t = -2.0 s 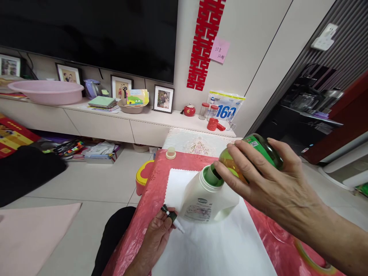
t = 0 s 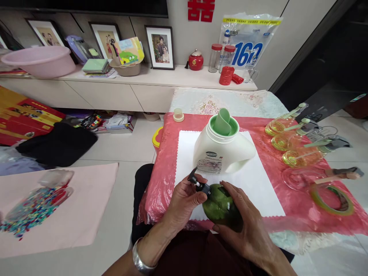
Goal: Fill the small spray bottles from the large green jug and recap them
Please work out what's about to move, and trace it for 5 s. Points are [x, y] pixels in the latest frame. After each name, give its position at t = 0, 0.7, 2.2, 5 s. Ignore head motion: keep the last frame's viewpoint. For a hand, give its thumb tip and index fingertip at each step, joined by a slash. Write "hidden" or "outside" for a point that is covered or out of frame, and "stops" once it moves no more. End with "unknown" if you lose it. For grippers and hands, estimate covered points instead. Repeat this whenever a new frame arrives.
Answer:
dark green bottle: [221, 205] [217, 211] [195, 104] [187, 104]
black pump head: [198, 183] [196, 190] [192, 88] [189, 86]
grey and pink spray head: [345, 174] [345, 174] [345, 174] [221, 182]
left hand: [207, 196]/[203, 181] [204, 199]/[200, 173] [192, 97]/[186, 96] [242, 226]/[227, 193]
right hand: [218, 216]/[224, 184] [212, 228]/[220, 185] unknown

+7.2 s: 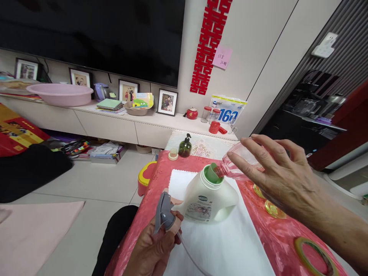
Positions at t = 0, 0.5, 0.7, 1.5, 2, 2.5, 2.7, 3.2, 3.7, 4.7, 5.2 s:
clear pink bottle: [244, 163] [242, 158] [241, 157] [270, 202] [236, 242] [215, 257] [215, 253] [226, 261] [211, 260] outside outside
grey and pink spray head: [166, 214] [166, 214] [166, 214] [154, 201] [160, 201] [176, 221] [170, 212] [148, 202] [171, 219] [176, 225] [182, 228]
left hand: [174, 230]/[175, 215] [171, 234]/[174, 218] [172, 230]/[174, 217] [163, 212]/[156, 213] [170, 212]/[164, 208] [186, 239]/[181, 222] [176, 227]/[175, 216] [156, 212]/[148, 213] [181, 236]/[177, 220] [180, 249]/[184, 231] [183, 242]/[184, 226]
right hand: [262, 161]/[237, 155] [254, 159]/[234, 155] [254, 158]/[233, 155] [264, 207]/[263, 181] [247, 255]/[235, 224] outside/[217, 234] outside/[220, 236] outside/[228, 242] outside/[215, 240] outside/[205, 247] outside/[202, 245]

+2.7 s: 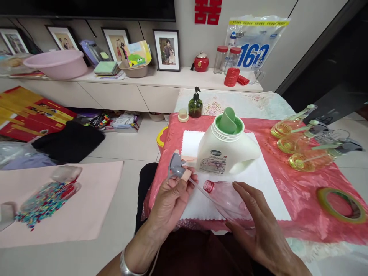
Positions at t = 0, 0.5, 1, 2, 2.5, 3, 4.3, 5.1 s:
clear pink bottle: [229, 199] [239, 205] [224, 204] [215, 217] [213, 218] [213, 217] [206, 218] [206, 200]
grey and pink spray head: [179, 166] [156, 158] [181, 172] [186, 178] [192, 181] [180, 180] [173, 179] [191, 211]
left hand: [186, 180]/[185, 170] [164, 167]/[159, 167] [192, 186]/[189, 173] [189, 199]/[195, 183] [193, 193]/[195, 179] [191, 189]/[194, 176] [185, 182]/[190, 172] [205, 215]/[209, 195]
right hand: [233, 216]/[234, 187] [242, 220]/[243, 192] [229, 220]/[229, 190] [223, 242]/[219, 194] [227, 237]/[215, 192] [229, 232]/[210, 193] [218, 198]/[199, 203] [214, 175]/[209, 182]

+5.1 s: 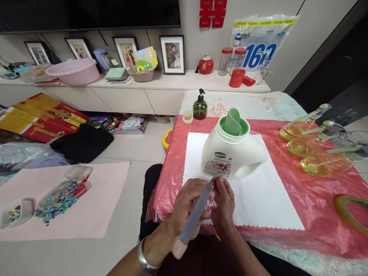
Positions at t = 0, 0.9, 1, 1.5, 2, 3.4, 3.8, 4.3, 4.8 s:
clear pink bottle: [210, 203] [204, 202] [204, 205] [207, 204] [208, 203] [201, 206] stops
grey and pink spray head: [194, 215] [195, 192] [196, 197] [204, 197] [205, 194] [203, 198] [203, 195] [202, 191] [206, 192]
left hand: [209, 219]/[213, 198] [201, 197]/[213, 193] [200, 198]/[214, 190] [203, 194]/[217, 191] [200, 195]/[217, 189] [198, 191]/[202, 180] [197, 186]/[200, 178] [195, 181]/[198, 174] [191, 175]/[195, 172]
right hand: [219, 178]/[214, 184] [202, 197]/[195, 190] [201, 200]/[198, 191] [198, 204]/[198, 194] [201, 202]/[198, 191] [199, 206]/[195, 194] [201, 203]/[192, 187] [201, 202]/[194, 203] [199, 202]/[191, 187]

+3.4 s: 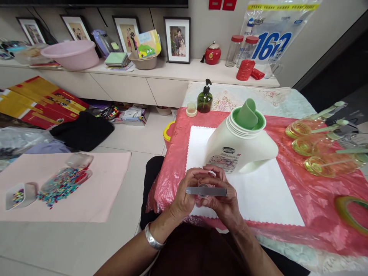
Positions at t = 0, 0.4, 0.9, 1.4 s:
left hand: [201, 185]/[205, 174] [201, 180]/[203, 172] [199, 175]/[202, 168] [195, 168]/[199, 166]
right hand: [203, 200]/[199, 188] [205, 197]/[196, 181] [206, 196]/[198, 197] [204, 196]/[195, 181]

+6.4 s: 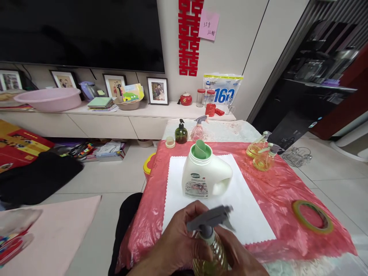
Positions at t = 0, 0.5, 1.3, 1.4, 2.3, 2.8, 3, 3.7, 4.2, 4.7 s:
ribbed yellow bottle: [210, 255] [206, 247] [251, 212] [256, 194] [224, 142] [226, 136] [225, 133] [229, 142] [233, 223] [217, 226]
grey and green spray head: [209, 220] [197, 224] [159, 191] [167, 197] [168, 200] [168, 200] [168, 200] [169, 199] [165, 194] [169, 195]
left hand: [217, 264]/[210, 228] [202, 247]/[202, 221] [163, 201]/[161, 192] [170, 206]/[170, 195] [170, 209]/[171, 197] [170, 210]/[171, 198] [170, 210]/[171, 198] [171, 208]/[172, 197] [168, 201]/[166, 200] [173, 204]/[171, 203]
right hand: [211, 268]/[207, 226] outside/[194, 226] [243, 218]/[251, 192] [245, 201]/[254, 175] [237, 138]/[223, 129] [234, 133]/[217, 129] [235, 131]/[215, 127] [244, 142]/[232, 127] [236, 229]/[230, 202] [222, 236]/[218, 208]

